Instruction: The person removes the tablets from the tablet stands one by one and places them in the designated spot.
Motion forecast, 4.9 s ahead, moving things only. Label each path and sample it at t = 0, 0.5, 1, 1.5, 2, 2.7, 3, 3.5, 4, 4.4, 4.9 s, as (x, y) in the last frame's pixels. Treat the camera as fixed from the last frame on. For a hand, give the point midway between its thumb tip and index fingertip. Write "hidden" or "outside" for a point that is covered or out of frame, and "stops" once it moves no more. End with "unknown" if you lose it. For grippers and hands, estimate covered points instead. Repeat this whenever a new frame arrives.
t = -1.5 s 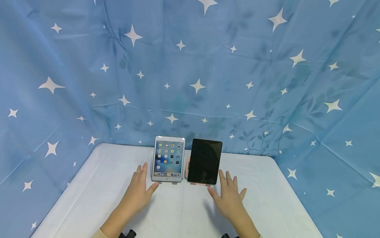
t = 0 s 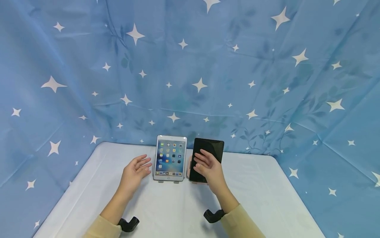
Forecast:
white tablet: (170, 158) (170, 158) (170, 158) (170, 158) (170, 158) (170, 158) (170, 159) (170, 159) (170, 159) (169, 162) (169, 168)
left hand: (149, 161) (148, 157) (150, 150) (153, 145) (155, 143) (157, 143) (158, 142) (159, 143) (159, 143) (159, 143) (158, 147)
right hand: (201, 157) (193, 152) (191, 150) (191, 147) (191, 146) (190, 146) (189, 147) (188, 147) (189, 147) (188, 148) (188, 151)

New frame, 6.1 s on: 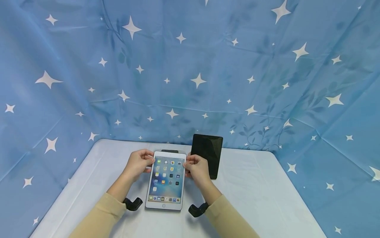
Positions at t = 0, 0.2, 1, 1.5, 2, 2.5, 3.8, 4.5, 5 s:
white tablet: (166, 180) (166, 183) (165, 192) (164, 197) (163, 201) (162, 203) (162, 207) stops
left hand: (157, 157) (156, 160) (155, 170) (154, 175) (154, 178) (154, 180) (153, 184) (150, 183) (149, 182)
right hand: (187, 162) (186, 165) (185, 173) (184, 177) (183, 181) (183, 183) (183, 189) (184, 188) (185, 187)

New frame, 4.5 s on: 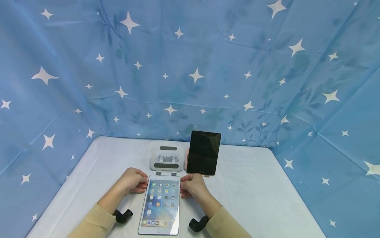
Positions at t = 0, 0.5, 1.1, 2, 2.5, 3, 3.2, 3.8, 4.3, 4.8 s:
left hand: (149, 180) (148, 179) (149, 176) (161, 171) (168, 166) (174, 160) (176, 159) (180, 153) (183, 148) (186, 144)
right hand: (183, 184) (184, 183) (185, 182) (195, 174) (204, 168) (214, 164) (217, 163) (226, 155) (229, 152) (229, 149)

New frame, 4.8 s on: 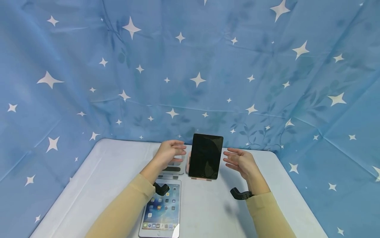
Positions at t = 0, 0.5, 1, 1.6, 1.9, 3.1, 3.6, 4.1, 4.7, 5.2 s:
left hand: (187, 147) (190, 144) (193, 141) (196, 141) (197, 140) (198, 141) stops
right hand: (231, 152) (231, 149) (229, 146) (227, 145) (226, 145) (225, 145) (225, 145) (226, 144) (226, 145) (226, 147)

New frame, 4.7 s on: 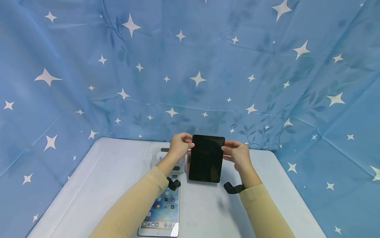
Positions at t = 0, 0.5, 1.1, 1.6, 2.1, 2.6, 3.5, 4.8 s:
black tablet: (206, 159) (207, 160) (207, 164) (207, 167) (207, 171) (207, 174) (208, 180) (208, 190)
left hand: (197, 141) (198, 143) (197, 145) (198, 147) (198, 151) (197, 154) (197, 160) (198, 169)
right hand: (226, 145) (226, 147) (226, 150) (226, 152) (225, 155) (225, 158) (225, 164) (226, 173)

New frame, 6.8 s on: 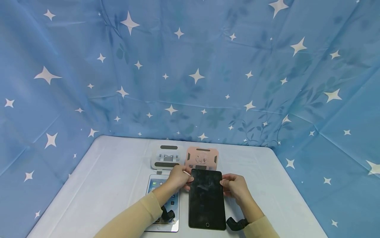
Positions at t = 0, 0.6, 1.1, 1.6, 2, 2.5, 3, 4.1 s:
right hand: (223, 181) (223, 184) (223, 186) (224, 187) (225, 188) (226, 188) (228, 188) (230, 187)

